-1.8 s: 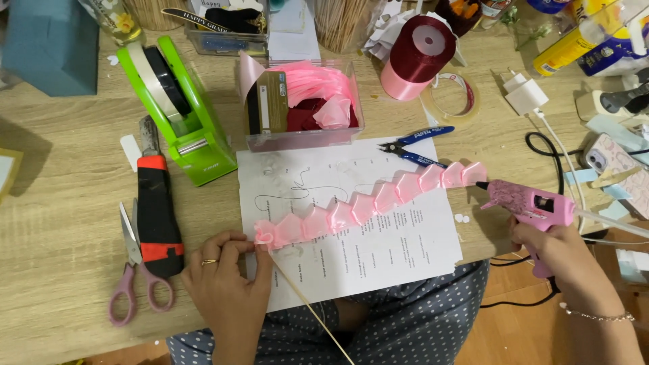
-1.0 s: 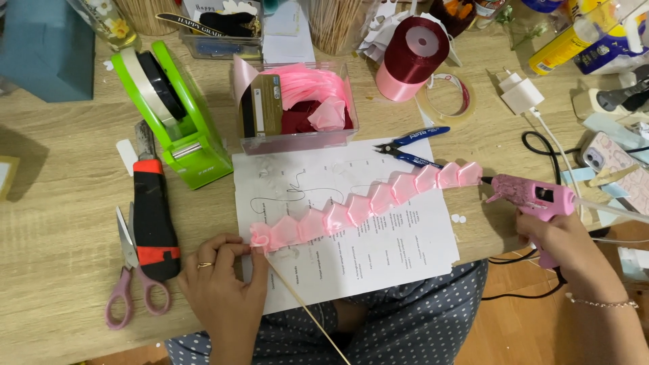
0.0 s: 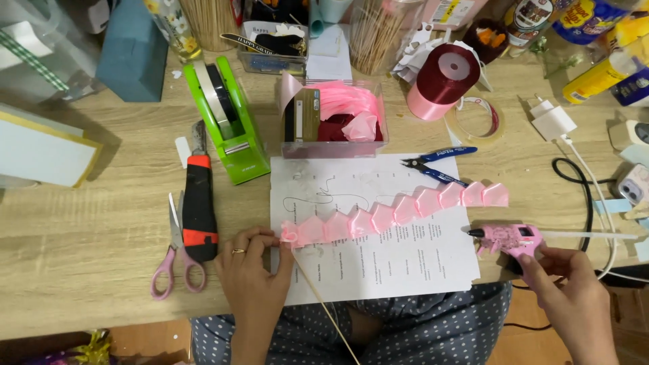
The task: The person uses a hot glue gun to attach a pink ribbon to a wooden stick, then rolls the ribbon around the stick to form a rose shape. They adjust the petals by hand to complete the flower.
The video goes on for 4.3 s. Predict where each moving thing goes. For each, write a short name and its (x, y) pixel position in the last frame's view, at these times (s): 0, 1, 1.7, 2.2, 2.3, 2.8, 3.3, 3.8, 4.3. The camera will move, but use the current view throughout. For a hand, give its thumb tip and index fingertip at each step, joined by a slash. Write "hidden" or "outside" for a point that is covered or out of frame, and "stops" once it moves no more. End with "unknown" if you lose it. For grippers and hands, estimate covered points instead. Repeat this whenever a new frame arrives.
pink ribbon petal strip (rose): (385, 216) (392, 218) (397, 217) (398, 217) (398, 217) (400, 211) stops
thin wooden stick: (324, 307) (338, 321) (347, 306) (351, 306) (354, 305) (367, 303) (378, 294) (382, 287) (382, 289)
left hand: (286, 244)/(278, 248) (284, 257)/(277, 264) (281, 276)/(304, 261) (297, 262)/(303, 256) (302, 258)/(308, 255) (319, 251)/(321, 247) (318, 239)/(316, 241) (312, 254)/(321, 245) (319, 247)/(322, 242)
right hand: (526, 256)/(541, 258) (359, 340)/(354, 347) (378, 343)/(376, 340) (382, 347)/(380, 341) (386, 349)/(384, 340) (400, 341)/(396, 333) (415, 328)/(407, 318) (424, 320)/(413, 309) (422, 324)/(414, 310)

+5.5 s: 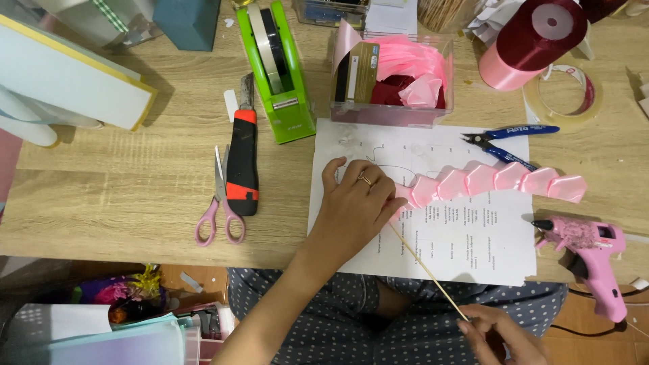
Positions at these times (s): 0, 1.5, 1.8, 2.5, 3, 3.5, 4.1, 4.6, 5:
pink ribbon petal strip (rose): (475, 181) (470, 184) (467, 184) (468, 186) (473, 185) (481, 183) (479, 181) (488, 181) (490, 181)
thin wooden stick: (431, 276) (436, 272) (432, 271) (444, 274) (454, 264) (456, 264) (480, 254) (494, 251) (487, 253)
left hand: (402, 196)/(385, 196) (400, 220)/(403, 186) (387, 227)/(379, 179) (387, 228)/(377, 198) (402, 224)/(404, 207) (430, 233)/(434, 207) (428, 230)/(440, 204) (442, 236)/(441, 195) (457, 239)/(459, 197)
right hand: (464, 320)/(461, 313) (462, 319)/(455, 301) (459, 319)/(449, 301) (469, 322)/(468, 308) (476, 312)/(473, 307) (478, 315)/(471, 306) (503, 307)/(499, 293) (511, 304)/(510, 280) (502, 305)/(497, 284)

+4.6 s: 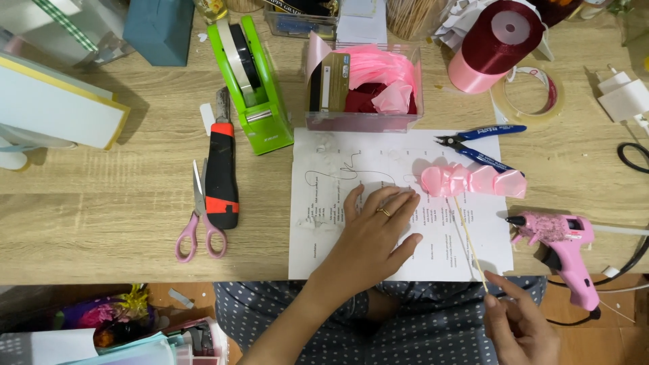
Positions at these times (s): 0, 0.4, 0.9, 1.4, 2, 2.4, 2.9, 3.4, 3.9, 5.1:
pink ribbon petal strip (rose): (461, 180) (462, 180) (436, 183) (421, 186) (403, 195) (413, 196) (431, 195) (397, 203) (393, 211) (400, 203)
thin wooden stick: (472, 247) (465, 250) (443, 251) (437, 257) (420, 265) (425, 268) (434, 263) (428, 269) (422, 279) (444, 259)
left hand: (418, 236)/(415, 197) (433, 238)/(433, 197) (413, 238)/(417, 200) (379, 211)/(378, 194) (370, 209)/(372, 190) (397, 203)/(402, 188) (426, 198)/(429, 187) (368, 213)/(380, 176) (373, 230)/(377, 196) (396, 223)/(391, 189)
right hand: (490, 299)/(488, 275) (481, 300)/(476, 279) (465, 305)/(458, 282) (456, 310)/(456, 284) (442, 314)/(439, 290) (444, 313)/(438, 293) (448, 303)/(446, 291) (449, 311)/(443, 295) (442, 320)/(439, 295) (477, 299)/(463, 280)

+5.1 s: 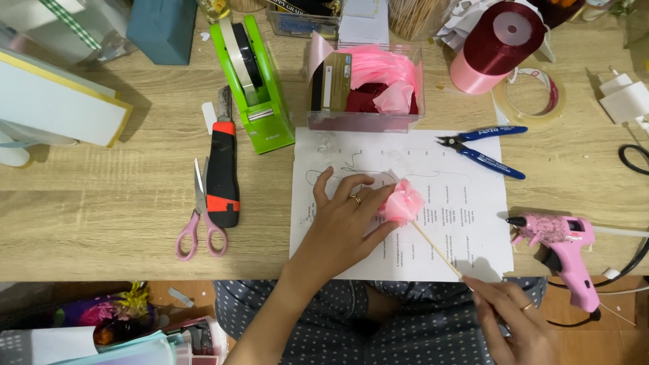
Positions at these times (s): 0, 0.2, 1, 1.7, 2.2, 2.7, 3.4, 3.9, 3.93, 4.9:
pink ribbon petal strip (rose): (402, 203) (398, 204) (397, 199) (362, 208) (366, 275) outside outside outside outside outside
thin wooden stick: (445, 260) (440, 263) (437, 257) (410, 282) (401, 338) hidden hidden hidden hidden hidden
left hand: (397, 223)/(393, 189) (394, 224)/(389, 192) (369, 212)/(366, 169) (333, 238)/(328, 192) (365, 350)/(369, 273) outside outside outside outside outside
right hand: (478, 300)/(464, 281) (471, 304)/(459, 285) (466, 298)/(454, 280) (430, 316)/(416, 287) (415, 361)/(400, 341) outside outside outside outside outside

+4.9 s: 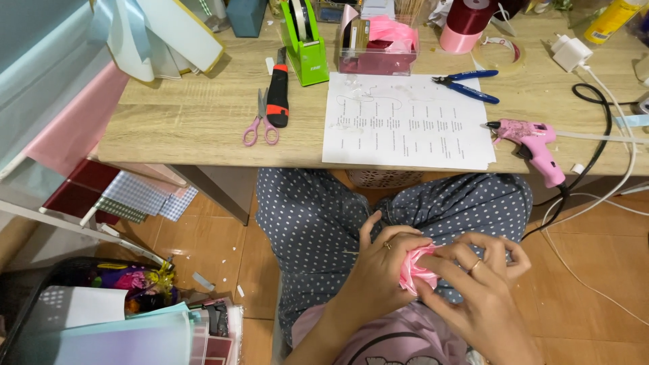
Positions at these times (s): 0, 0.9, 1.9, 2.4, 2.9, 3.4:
pink ribbon petal strip (rose): (418, 268) (424, 268) (408, 258) (408, 253) (410, 254) (390, 242)
left hand: (418, 275)/(426, 243) (440, 288)/(424, 238) (391, 249)/(383, 256) (394, 251)/(382, 259) (410, 258)/(391, 242) (371, 235)/(363, 245)
right hand: (416, 275)/(425, 273) (440, 267)/(439, 264) (424, 256)/(429, 231) (422, 253)/(421, 269) (426, 256)/(429, 273) (418, 258)/(410, 243)

